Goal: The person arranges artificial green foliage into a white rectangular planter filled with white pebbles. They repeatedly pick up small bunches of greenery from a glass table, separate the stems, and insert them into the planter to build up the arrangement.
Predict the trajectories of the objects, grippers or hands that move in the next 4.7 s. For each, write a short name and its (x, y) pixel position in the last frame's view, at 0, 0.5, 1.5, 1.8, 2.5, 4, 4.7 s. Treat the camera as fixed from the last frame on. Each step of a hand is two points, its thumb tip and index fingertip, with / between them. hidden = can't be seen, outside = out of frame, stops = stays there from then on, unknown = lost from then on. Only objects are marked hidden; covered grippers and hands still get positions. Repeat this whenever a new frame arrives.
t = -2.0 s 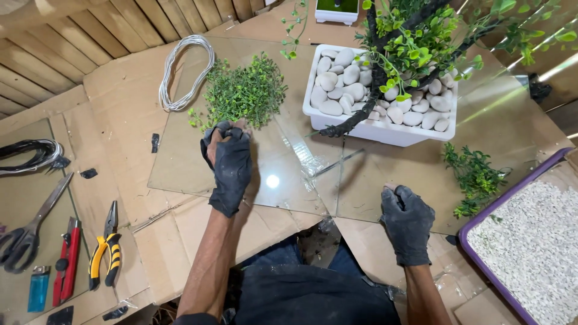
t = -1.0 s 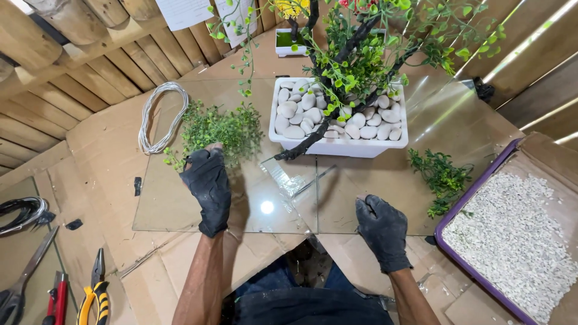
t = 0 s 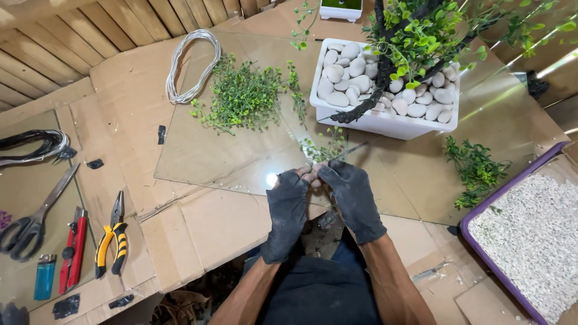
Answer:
green leafy sprig: (329, 146) (320, 147) (339, 144) (378, 156) (425, 166) (291, 146) (279, 139)
green leafy sprig: (312, 152) (308, 167) (290, 161) (260, 137) hidden (255, 158) (255, 158)
left hand: (311, 171)/(307, 164) (317, 194)/(313, 188) (269, 148)/(266, 138) (252, 141)/(247, 132) (235, 161)/(252, 145) (323, 180)/(325, 174) (317, 151)/(321, 151)
right hand: (311, 165)/(312, 169) (330, 166)/(335, 159) (345, 165)/(358, 156) (355, 166)/(364, 159) (400, 159)/(402, 170) (335, 179)/(346, 158) (326, 163)/(328, 156)

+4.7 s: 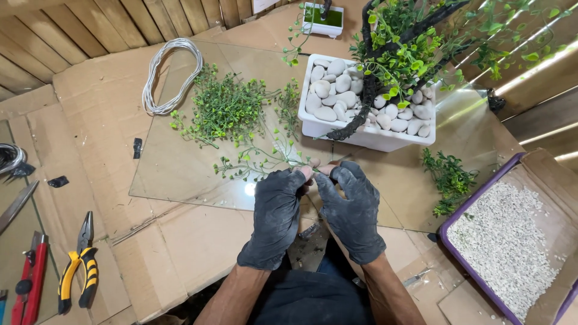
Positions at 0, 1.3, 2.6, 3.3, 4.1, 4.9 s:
green leafy sprig: (271, 151) (314, 58) (316, 49) (316, 44) (319, 52) (320, 47)
left hand: (310, 164)/(313, 163) (348, 101)/(349, 89) (350, 81)/(349, 72) (347, 82)/(353, 75) (355, 119)/(348, 96) (353, 110)/(347, 85)
right hand: (320, 175)/(322, 168) (361, 181)/(362, 178) (353, 183)/(356, 188) (352, 183)/(355, 185) (353, 184)/(358, 192) (353, 184)/(356, 187)

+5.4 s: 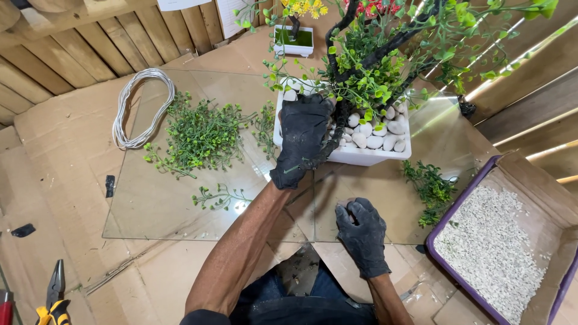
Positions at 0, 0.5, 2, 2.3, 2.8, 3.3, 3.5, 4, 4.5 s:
green leafy sprig: (220, 197) (220, 197) (220, 197) (220, 197) (243, 195) (309, 204) (320, 207) (334, 210) (343, 210)
left hand: (342, 130)/(337, 108) (339, 128)/(336, 107) (203, 204)/(194, 194) (216, 219)/(201, 205) (190, 207)/(200, 198) (240, 206)/(250, 197) (271, 206)/(274, 195) (319, 221)/(323, 211) (345, 236)/(346, 222)
right hand: (340, 207)/(345, 213) (339, 207)/(345, 210) (338, 209)/(349, 210) (337, 209)/(347, 209) (334, 211)/(344, 207) (332, 222)/(335, 212) (330, 222)/(331, 213) (335, 217)/(340, 208) (339, 215)/(347, 206)

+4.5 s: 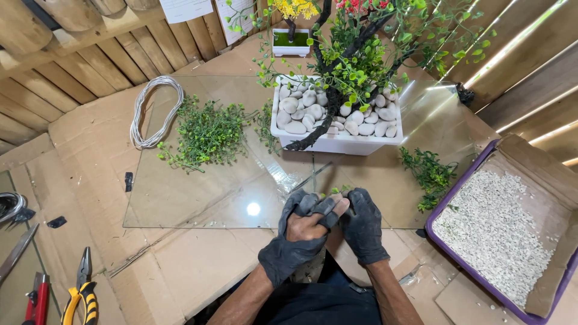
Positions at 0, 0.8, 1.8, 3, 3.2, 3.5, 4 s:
green leafy sprig: (336, 191) (363, 96) (377, 92) (372, 90) (372, 88) (364, 108) (318, 113)
left hand: (341, 218)/(340, 203) (274, 176)/(279, 172) (260, 169)/(281, 167) (259, 173)/(278, 169) (259, 174)/(279, 170) (259, 176)/(279, 172) (255, 178)/(270, 174)
right hand: (338, 201)/(346, 193) (356, 108)/(352, 130) (399, 109)/(376, 107) (394, 107)/(375, 103) (352, 116)/(355, 98) (350, 117)/(360, 100) (341, 97)/(346, 87)

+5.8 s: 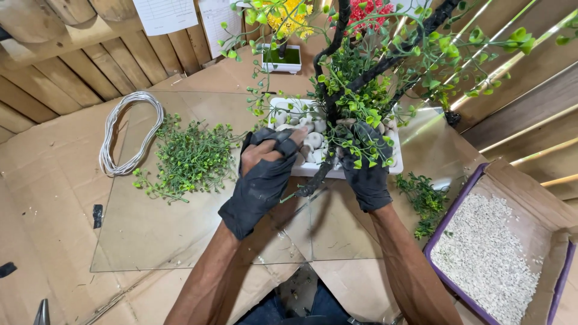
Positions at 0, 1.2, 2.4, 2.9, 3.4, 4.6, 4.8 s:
green leafy sprig: (359, 144) (334, 140) (213, 182) (257, 199) (253, 184) (278, 65) (279, 69)
left hand: (298, 152)/(299, 132) (297, 157)/(290, 152) (262, 212)/(260, 220) (294, 237)/(292, 266) (299, 209)/(282, 206) (316, 130)/(320, 133) (313, 125)/(322, 110)
right hand: (343, 150)/(350, 128) (333, 139)/(347, 128) (365, 200)/(354, 199) (311, 255)/(315, 248) (316, 207)/(316, 200) (364, 234)/(364, 229) (362, 233)/(362, 228)

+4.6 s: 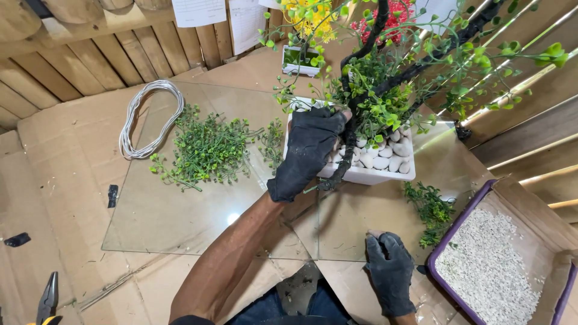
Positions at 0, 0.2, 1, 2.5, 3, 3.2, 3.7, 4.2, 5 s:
green leafy sprig: (312, 65) (310, 69) (314, 83) (328, 92) (319, 94) (317, 95) stops
left hand: (342, 130)/(343, 134) (337, 125)/(347, 112) (338, 118)/(350, 113) (343, 133)/(345, 119) (349, 146)/(344, 130) (346, 146)/(342, 116) (344, 146)/(343, 120) (341, 147)/(341, 119) (308, 129)/(330, 118)

